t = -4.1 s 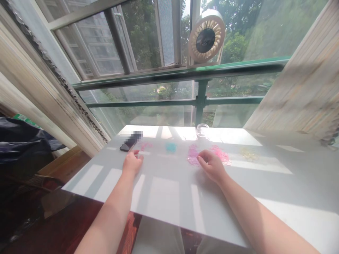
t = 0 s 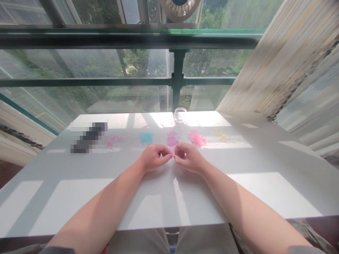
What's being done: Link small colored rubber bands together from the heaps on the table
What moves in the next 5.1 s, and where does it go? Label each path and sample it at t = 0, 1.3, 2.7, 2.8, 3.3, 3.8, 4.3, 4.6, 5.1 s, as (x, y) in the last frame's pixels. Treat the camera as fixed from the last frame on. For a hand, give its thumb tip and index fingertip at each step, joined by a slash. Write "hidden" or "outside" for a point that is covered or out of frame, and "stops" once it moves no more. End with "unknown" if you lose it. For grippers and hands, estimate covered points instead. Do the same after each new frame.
left hand: (171, 156)/(171, 157) (173, 157)/(172, 156) (170, 154)/(170, 153) (170, 154)/(170, 153) (166, 147)/(166, 147) (164, 144)/(164, 145) (165, 145)/(164, 145) stops
right hand: (177, 158)/(179, 158) (178, 158)/(179, 157) (177, 155)/(176, 153) (176, 155)/(176, 153) (182, 150)/(180, 151) (183, 151)/(179, 152) (184, 150)/(180, 151) (183, 146)/(179, 148) (182, 149)/(177, 151)

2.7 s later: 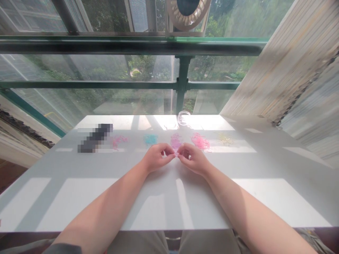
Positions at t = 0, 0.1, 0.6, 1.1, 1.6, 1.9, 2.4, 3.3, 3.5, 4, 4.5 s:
linked rubber band chain: (176, 155) (176, 156) (176, 152) (175, 152) (175, 153) (175, 153) (175, 153) (172, 151) stops
left hand: (174, 156)/(173, 155) (174, 156)/(173, 155) (170, 149)/(170, 149) (168, 146)/(167, 147) (169, 147)/(168, 147) (169, 148)/(169, 148) (170, 149)/(170, 149) (168, 148)/(167, 149) stops
right hand: (180, 157)/(180, 156) (180, 157)/(180, 156) (185, 153)/(183, 153) (186, 154)/(183, 155) (187, 153)/(183, 154) (186, 149)/(182, 150) (185, 151)/(180, 153) (199, 138)/(197, 137) (186, 152)/(183, 150) (187, 150)/(183, 150) (211, 145)/(206, 144)

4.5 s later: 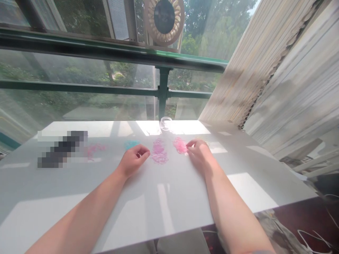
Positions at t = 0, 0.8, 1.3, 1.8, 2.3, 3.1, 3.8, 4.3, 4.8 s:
linked rubber band chain: (152, 155) (151, 155) (150, 155) (152, 157) (152, 160) (158, 160) (170, 162) stops
left hand: (149, 153)/(149, 154) (149, 153)/(147, 153) (147, 153)/(146, 153) (149, 157)/(149, 157) (149, 163)/(148, 162) (148, 165)/(147, 166) (117, 161)/(116, 158) (95, 159)/(92, 162) (96, 161)/(99, 162)
right hand: (191, 149)/(187, 148) (194, 139)/(190, 138) (172, 159)/(170, 158) (167, 165)/(166, 162) (169, 162)/(167, 162) (169, 164)/(166, 162) (174, 163)/(171, 162) stops

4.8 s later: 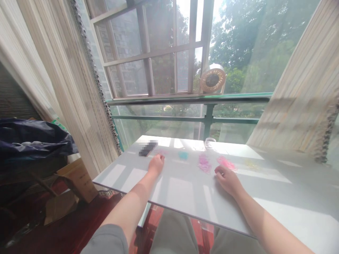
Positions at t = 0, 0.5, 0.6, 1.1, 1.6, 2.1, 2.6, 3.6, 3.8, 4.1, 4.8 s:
linked rubber band chain: (215, 173) (206, 174) (206, 175) (209, 176) (209, 176) (207, 178) (207, 176) (207, 176) (208, 176) (208, 175) (221, 171)
small pink rubber band: (164, 157) (203, 169) (204, 171) (206, 173) (207, 174) hidden hidden hidden hidden hidden hidden
left hand: (163, 157)/(163, 159) (206, 170)/(206, 175) (205, 171)/(205, 177) (206, 174)/(205, 179) (209, 177)/(208, 176) (205, 177)/(205, 178) (204, 172)/(205, 172) (205, 175)/(205, 176) (206, 176)/(205, 176) (206, 176)/(205, 175) (200, 163)/(202, 163)
right hand: (218, 173)/(215, 172) (207, 175)/(207, 170) (208, 174)/(208, 173) (211, 174)/(211, 175) (210, 175)/(210, 177) (208, 178)/(209, 179) (210, 179)/(210, 179) (210, 177)/(211, 177) (211, 176)/(211, 176) (211, 176)/(211, 176) (222, 172)/(221, 172)

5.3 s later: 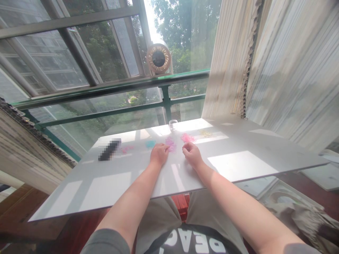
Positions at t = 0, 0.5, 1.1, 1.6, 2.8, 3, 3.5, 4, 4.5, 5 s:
linked rubber band chain: (183, 149) (183, 149) (182, 151) (182, 154) (182, 152) (182, 152) (179, 154) stops
small pink rubber band: hidden hidden hidden hidden hidden (125, 155) (134, 158) (174, 153) stops
left hand: (167, 150)/(170, 148) (165, 150)/(170, 147) (165, 152)/(168, 146) (132, 159)/(132, 158) (129, 159)/(125, 154) (126, 159)/(124, 156) (133, 159)/(134, 158) (176, 154)/(177, 152) (175, 156)/(172, 154) (174, 157)/(174, 156)
right hand: (184, 150)/(184, 150) (184, 150)/(184, 150) (182, 151)/(183, 152) (181, 152)/(182, 153) (182, 152)/(183, 153) (182, 152)/(183, 153) (180, 155)/(180, 156) (176, 157)/(175, 157) (176, 156)/(176, 157) (178, 155)/(178, 156)

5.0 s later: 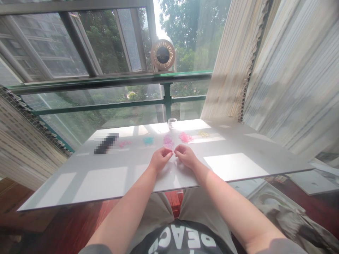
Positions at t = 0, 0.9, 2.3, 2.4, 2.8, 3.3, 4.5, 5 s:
right hand: (175, 153)/(176, 154) (174, 154)/(175, 156) (175, 153)/(176, 155) (173, 154)/(175, 155) (174, 155)/(175, 156) (176, 152)/(177, 153) (195, 140)/(193, 141) (193, 141)/(192, 143)

